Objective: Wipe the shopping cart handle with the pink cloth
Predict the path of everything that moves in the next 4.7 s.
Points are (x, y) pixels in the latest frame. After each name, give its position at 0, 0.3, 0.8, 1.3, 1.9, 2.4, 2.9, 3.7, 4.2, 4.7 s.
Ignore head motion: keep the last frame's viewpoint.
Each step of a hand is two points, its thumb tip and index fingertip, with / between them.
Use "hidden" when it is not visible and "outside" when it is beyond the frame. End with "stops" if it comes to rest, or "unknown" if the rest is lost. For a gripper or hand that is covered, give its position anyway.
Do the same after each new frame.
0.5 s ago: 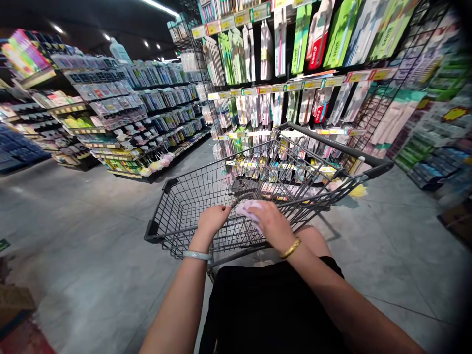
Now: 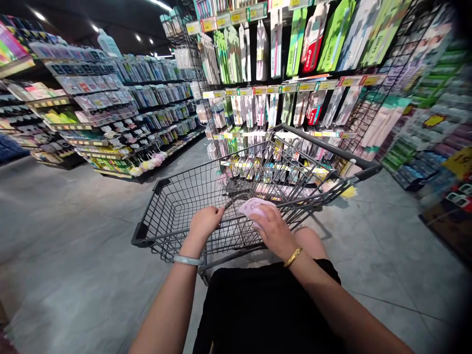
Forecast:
black wire shopping cart: (237, 199) (235, 198) (222, 195) (222, 190) (220, 193) (226, 196) (223, 194) (237, 190) (235, 192) (232, 194)
pink cloth: (253, 207) (284, 199) (280, 205) (290, 208) (343, 222) (353, 247) (313, 211) (301, 235) (298, 238) (293, 229)
left hand: (225, 206)/(221, 221) (217, 205)/(213, 219) (211, 199)/(210, 208) (272, 207)/(260, 213) (258, 215)/(254, 219) (289, 237)/(296, 229) (293, 253)/(290, 253) (290, 248)/(282, 259) (292, 252)/(290, 256) (286, 253)/(285, 262)
right hand: (259, 223)/(252, 216) (285, 212)/(279, 203) (291, 223)/(276, 214) (307, 229)/(291, 220) (365, 233)/(356, 221) (372, 226)/(358, 212) (326, 240)/(315, 219) (320, 231)/(315, 243) (316, 240)/(309, 247) unknown

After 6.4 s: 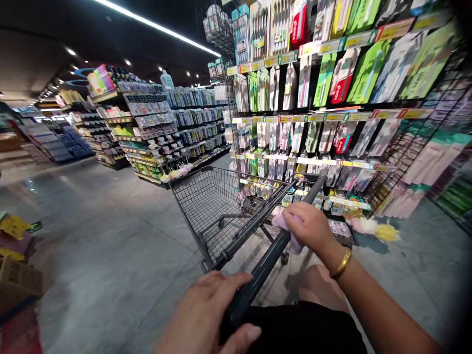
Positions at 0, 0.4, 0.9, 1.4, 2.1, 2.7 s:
black wire shopping cart: (232, 214) (229, 214) (215, 222) (201, 225) (198, 233) (194, 242)
pink cloth: (286, 225) (280, 226) (272, 232) (284, 239) (280, 253) (288, 294)
left hand: (253, 324)/(250, 277) (216, 292)/(226, 278) (238, 276)/(228, 247) (227, 276)/(211, 281) (216, 277)/(209, 289) (183, 310)/(183, 316)
right hand: (282, 218)/(281, 224) (282, 219)/(279, 222) (264, 215)/(266, 222) (278, 222)/(278, 223) (273, 241)/(273, 239) (277, 275)/(281, 280)

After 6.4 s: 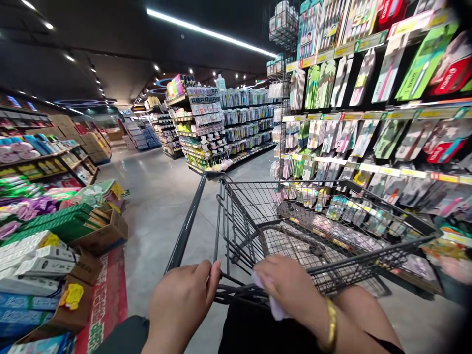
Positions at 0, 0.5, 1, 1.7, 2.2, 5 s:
black wire shopping cart: (284, 231) (302, 227) (305, 221) (300, 216) (294, 211) (287, 212)
pink cloth: (270, 294) (276, 266) (279, 252) (311, 247) (306, 242) (348, 255)
left hand: (218, 265)/(205, 281) (215, 231)/(205, 246) (218, 210)/(211, 221) (280, 226)/(267, 237) (271, 225)/(266, 234) (293, 230)/(287, 242)
right hand: (259, 273)/(254, 276) (266, 245)/(269, 252) (270, 230)/(273, 238) (299, 224)/(305, 238) (300, 226)/(306, 238) (339, 224)/(343, 238)

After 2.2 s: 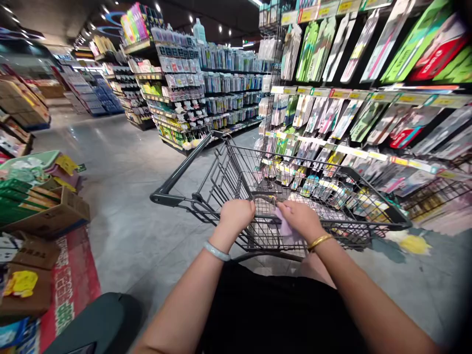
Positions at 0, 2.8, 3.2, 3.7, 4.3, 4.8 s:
black wire shopping cart: (277, 192) (269, 193) (268, 193) (263, 191) (269, 192) (260, 189)
pink cloth: (285, 221) (319, 231) (309, 231) (312, 231) (338, 237) (339, 232)
left hand: (253, 206)/(247, 214) (273, 210)/(266, 221) (299, 209)/(294, 209) (299, 211)/(293, 217) stops
right hand: (281, 206)/(285, 217) (316, 204)/(317, 216) (306, 206)/(307, 214) (318, 213)/(317, 218) (336, 218)/(337, 223) (340, 220)/(341, 221)

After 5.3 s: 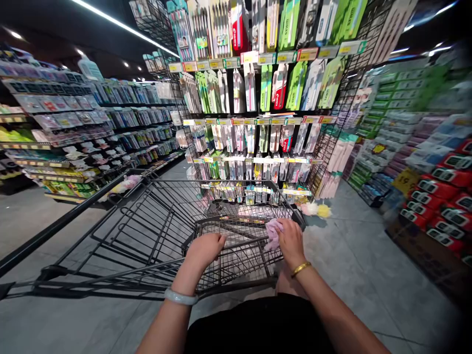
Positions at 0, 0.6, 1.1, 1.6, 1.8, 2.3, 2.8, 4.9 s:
black wire shopping cart: (181, 231) (178, 228) (170, 229) (183, 230) (187, 233) (190, 226) (189, 225) (187, 229)
pink cloth: (273, 233) (256, 251) (266, 267) (270, 256) (278, 260) (279, 238) (274, 235) (280, 231)
left hand: (226, 235)/(221, 248) (232, 237)/(227, 245) (246, 248)/(232, 262) (269, 256)/(261, 249) (281, 267)/(264, 259) (280, 275)/(261, 267) (279, 276)/(260, 268) (273, 287)/(252, 279)
right hand: (278, 227)/(277, 222) (264, 247)/(259, 241) (268, 255)/(264, 254) (277, 250)/(269, 240) (284, 260)/(274, 248) (275, 252)/(274, 237) (274, 241)/(271, 240) (279, 234)/(277, 230)

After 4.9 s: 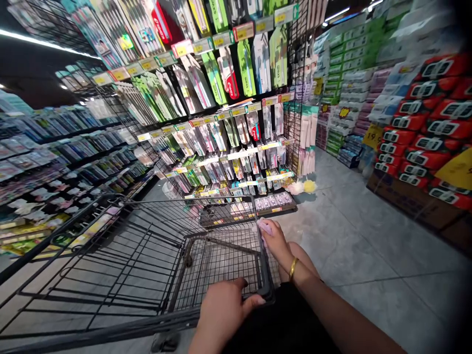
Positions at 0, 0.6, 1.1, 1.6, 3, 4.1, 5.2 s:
black wire shopping cart: (155, 265) (149, 273) (150, 273) (155, 258) (148, 257) (143, 266) (143, 268)
pink cloth: (264, 227) (269, 249) (274, 272) (280, 286) (259, 256) (251, 246) (215, 263)
left hand: (262, 296)/(243, 291) (264, 300)/(242, 292) (263, 301)/(242, 294) (262, 295)/(245, 285) (221, 276)/(213, 294) (209, 274)/(199, 286) (202, 271)/(194, 284)

